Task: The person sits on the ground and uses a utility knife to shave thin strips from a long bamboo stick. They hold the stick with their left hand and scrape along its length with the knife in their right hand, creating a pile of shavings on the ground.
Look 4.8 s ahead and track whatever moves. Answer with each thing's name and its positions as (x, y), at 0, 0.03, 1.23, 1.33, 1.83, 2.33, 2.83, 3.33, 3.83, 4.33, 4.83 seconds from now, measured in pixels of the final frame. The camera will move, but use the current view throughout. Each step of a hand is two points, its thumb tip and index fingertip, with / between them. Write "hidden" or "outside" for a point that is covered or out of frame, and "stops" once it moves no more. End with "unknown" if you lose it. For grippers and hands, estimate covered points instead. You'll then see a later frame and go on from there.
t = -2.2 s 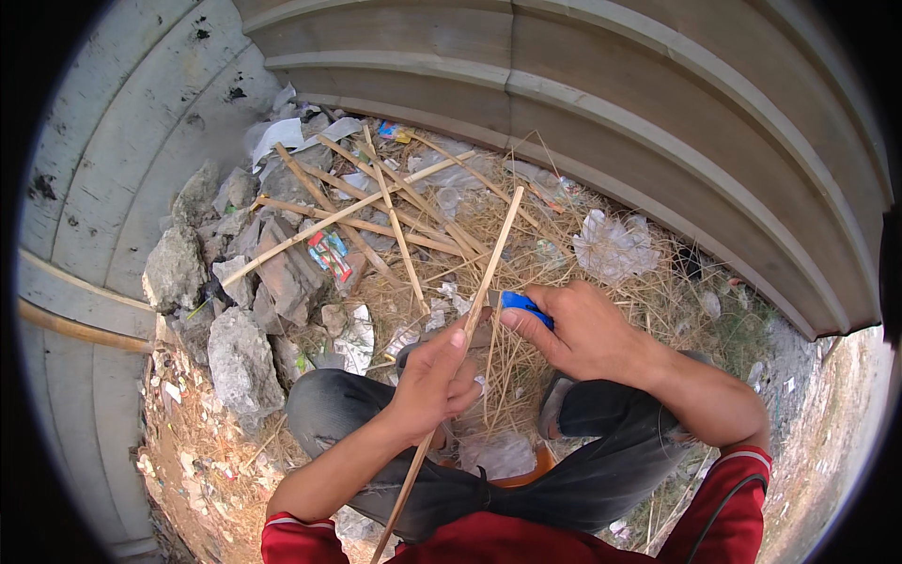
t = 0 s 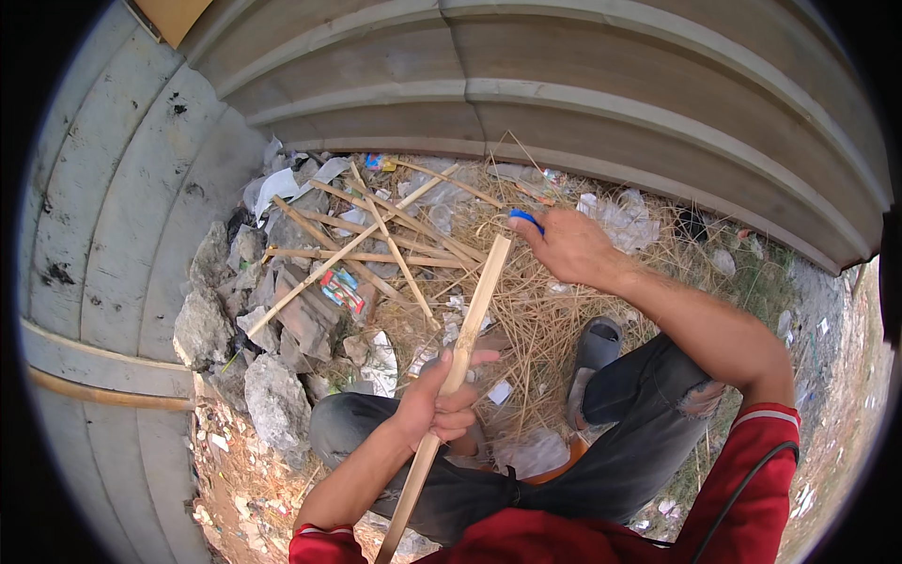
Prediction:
long bamboo stick: (451, 384) (454, 390) (423, 354) (424, 356) (418, 350) (408, 351) (410, 350) (411, 349) (426, 350) (406, 355) (426, 365)
blue utility knife: (530, 221) (559, 190) (653, 388) (646, 393) (645, 419) (656, 417) (656, 418) (653, 419) (636, 428) (621, 428) (651, 376)
left hand: (444, 350)/(491, 359) (441, 356)/(490, 365) (396, 336)/(455, 324) (396, 335)/(456, 323) (395, 336)/(449, 317) (386, 340)/(439, 318) (386, 338)/(439, 317) (386, 338)/(439, 317) (398, 334)/(457, 321) (381, 342)/(441, 323) (400, 338)/(463, 329)
right hand: (515, 226)/(542, 244) (529, 210)/(554, 231) (650, 395)/(654, 389) (642, 401)/(646, 391) (640, 426)/(649, 420) (639, 424)/(644, 426) (637, 427)/(640, 417) (636, 427)/(638, 418) (635, 434)/(641, 421) (621, 438)/(626, 418) (636, 372)/(637, 376)

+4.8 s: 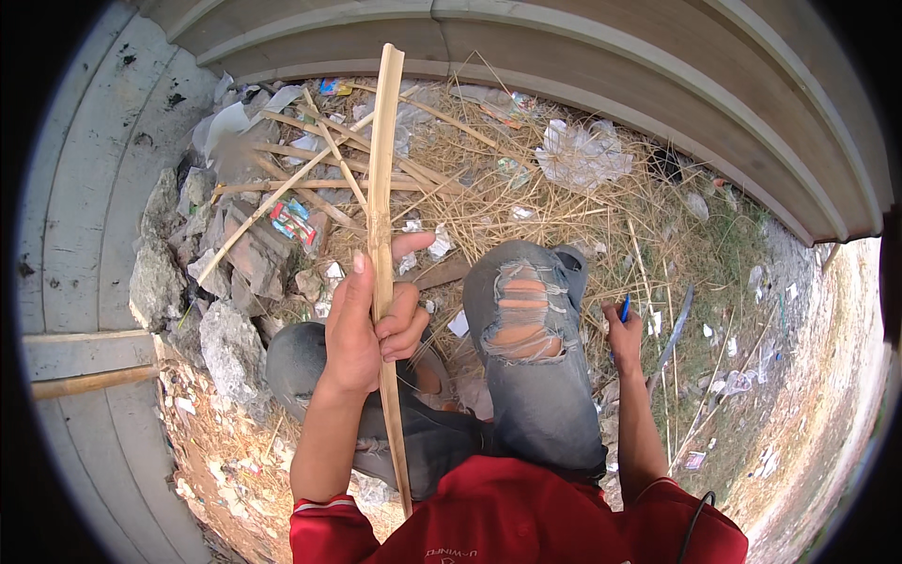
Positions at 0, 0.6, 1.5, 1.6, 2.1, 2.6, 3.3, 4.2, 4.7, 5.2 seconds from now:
long bamboo stick: (382, 282) (384, 291) (397, 309) (385, 301) (397, 311) (400, 301) (401, 320) (404, 322) (410, 323) (397, 321)
blue utility knife: (624, 312) (408, 144) (535, 46) (489, 86) (457, 147) (484, 168) (535, 113) (484, 188) (541, 74) (441, 244)
left hand: (350, 248)/(426, 239) (363, 245)/(423, 226) (398, 271)/(445, 274) (384, 262)/(437, 267) (396, 271)/(449, 278) (400, 267)/(436, 254) (405, 288)/(431, 279) (395, 290)/(441, 314) (397, 293)/(437, 331) (385, 282)/(427, 321)
right hand: (610, 306)/(609, 310) (383, 174)/(430, 170) (523, 44)/(552, 87) (480, 94)/(519, 130) (457, 153)/(497, 164) (460, 176)/(495, 194) (525, 120)/(558, 155) (461, 198)/(502, 212) (513, 84)/(544, 118) (426, 257)/(469, 251)

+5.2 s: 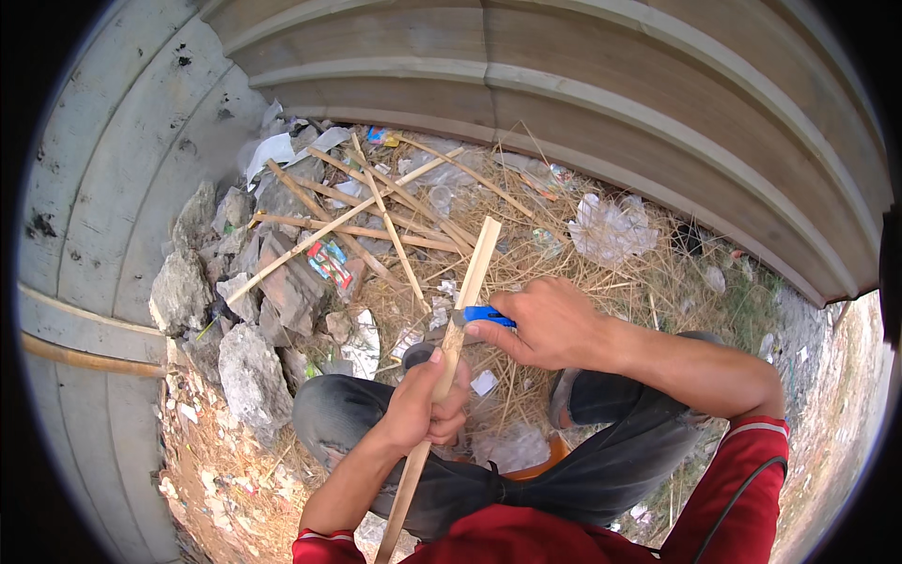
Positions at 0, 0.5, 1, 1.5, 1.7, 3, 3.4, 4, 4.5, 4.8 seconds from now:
long bamboo stick: (441, 381) (435, 372) (449, 388) (446, 371) (448, 383) (442, 377) (446, 397) (433, 393) (431, 382) (429, 395)
blue utility knife: (488, 316) (533, 228) (577, 166) (491, 317) (524, 222) (487, 326) (578, 151) (522, 210) (474, 329) (586, 173)
left hand: (434, 345)/(468, 383) (438, 344)/(465, 367) (457, 357)/(467, 374) (443, 342)/(473, 362) (450, 350)/(472, 376) (450, 349)/(451, 376) (453, 372)/(451, 406) (438, 360)/(442, 393) (445, 355)/(441, 376) (435, 368)/(436, 397)
right hand: (475, 327)/(511, 323) (518, 234)/(549, 259) (548, 181)/(575, 209) (478, 322)/(514, 325) (524, 221)/(551, 241) (474, 332)/(507, 332) (563, 148)/(583, 183) (506, 225)/(537, 240) (462, 340)/(498, 333) (566, 168)/(588, 201)

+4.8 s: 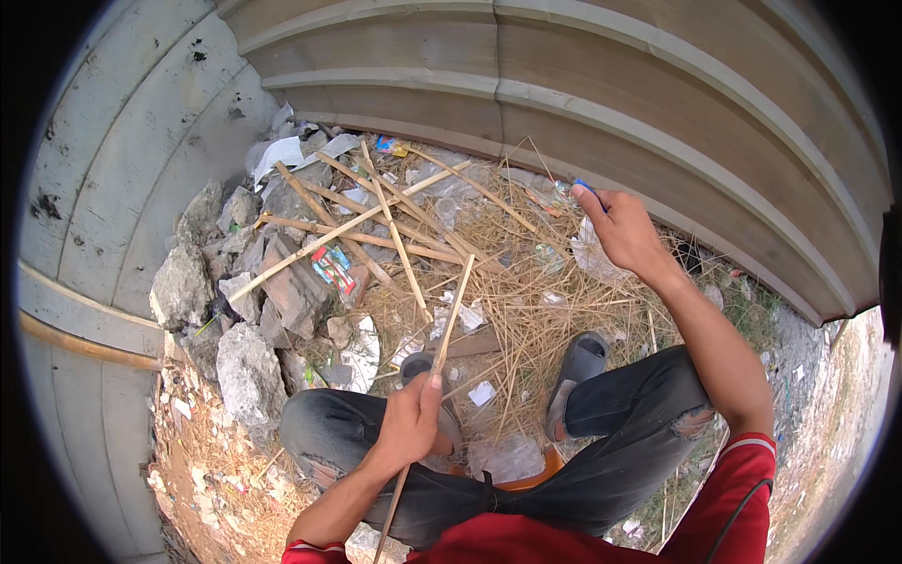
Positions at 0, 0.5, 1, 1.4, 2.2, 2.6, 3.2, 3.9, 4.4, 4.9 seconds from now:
long bamboo stick: (427, 400) (433, 398) (440, 387) (451, 404) (454, 389) (454, 384) (441, 390) (434, 386) (440, 375) (462, 410)
blue utility knife: (588, 190) (504, 257) (491, 314) (588, 159) (495, 278) (502, 274) (544, 213) (565, 192) (508, 285) (595, 153)
left hand: (435, 374)/(434, 404) (433, 358)/(446, 403) (430, 356)/(448, 402) (439, 370)/(450, 417) (445, 352)/(476, 390) (451, 355)/(476, 383) (438, 367)/(453, 400) (426, 355)/(443, 403) (427, 347)/(464, 356) (457, 384)/(486, 377)
right hand: (569, 185)/(589, 218) (505, 263)/(535, 269) (480, 324)/(514, 322) (558, 169)/(581, 203) (460, 313)/(485, 307) (477, 291)/(505, 295) (516, 221)/(545, 249) (557, 196)/(576, 230) (487, 301)/(513, 303) (579, 158)/(595, 202)

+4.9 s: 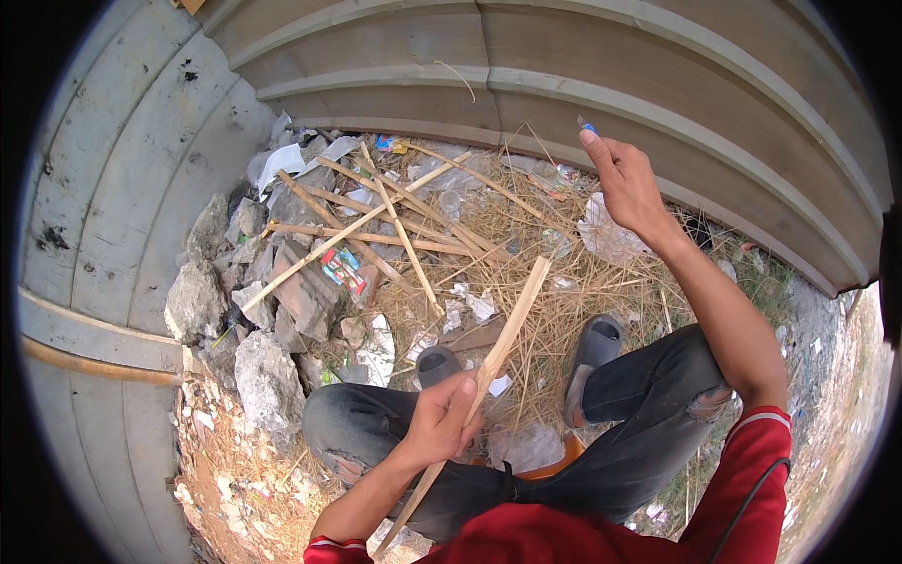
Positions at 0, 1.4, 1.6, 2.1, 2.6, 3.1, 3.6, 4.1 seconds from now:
long bamboo stick: (472, 400) (437, 378) (456, 387) (467, 394) (440, 372) (447, 381) (461, 397) (442, 392)
blue utility knife: (589, 131) (486, 279) (558, 161) (569, 152) (483, 327) (519, 266) (576, 149) (488, 316)
left hand: (464, 375)/(495, 365) (430, 343)/(468, 344) (449, 360)/(488, 360) (461, 369)/(479, 360) (440, 338)/(456, 331) (447, 349)/(459, 332) (465, 362)/(477, 352) (441, 345)/(472, 344)
right hand: (572, 138)/(594, 181) (480, 275)/(516, 281) (543, 175)/(570, 205) (544, 170)/(568, 201) (474, 334)/(505, 323) (502, 274)/(536, 287) (552, 170)/(576, 199) (477, 317)/(511, 316)

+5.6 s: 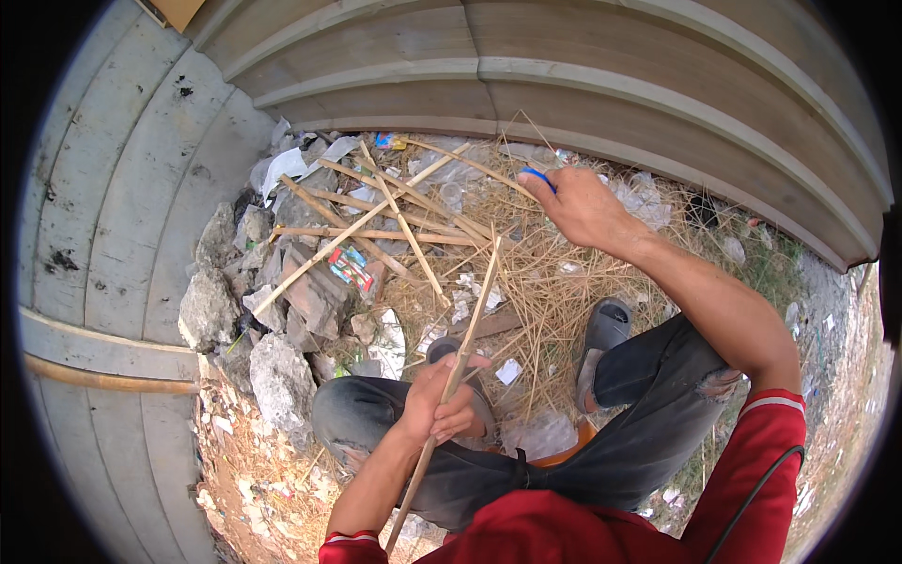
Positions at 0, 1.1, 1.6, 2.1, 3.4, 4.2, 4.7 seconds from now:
long bamboo stick: (450, 389) (457, 373) (455, 386) (453, 368) (452, 372) (454, 373) (461, 371)
blue utility knife: (540, 178) (500, 282) (576, 121) (503, 250) (497, 232) (511, 218) (522, 233)
left hand: (449, 357)/(485, 363) (459, 343)/(482, 332) (450, 360)/(481, 356) (455, 344)/(481, 334) (455, 344)/(484, 337) (463, 352)/(485, 340) (480, 349)/(480, 330)
right hand: (523, 196)/(557, 221) (477, 305)/(503, 296) (544, 137)/(577, 174) (463, 274)/(479, 276) (492, 237)/(527, 267) (503, 226)/(532, 260) (505, 257)/(513, 260)

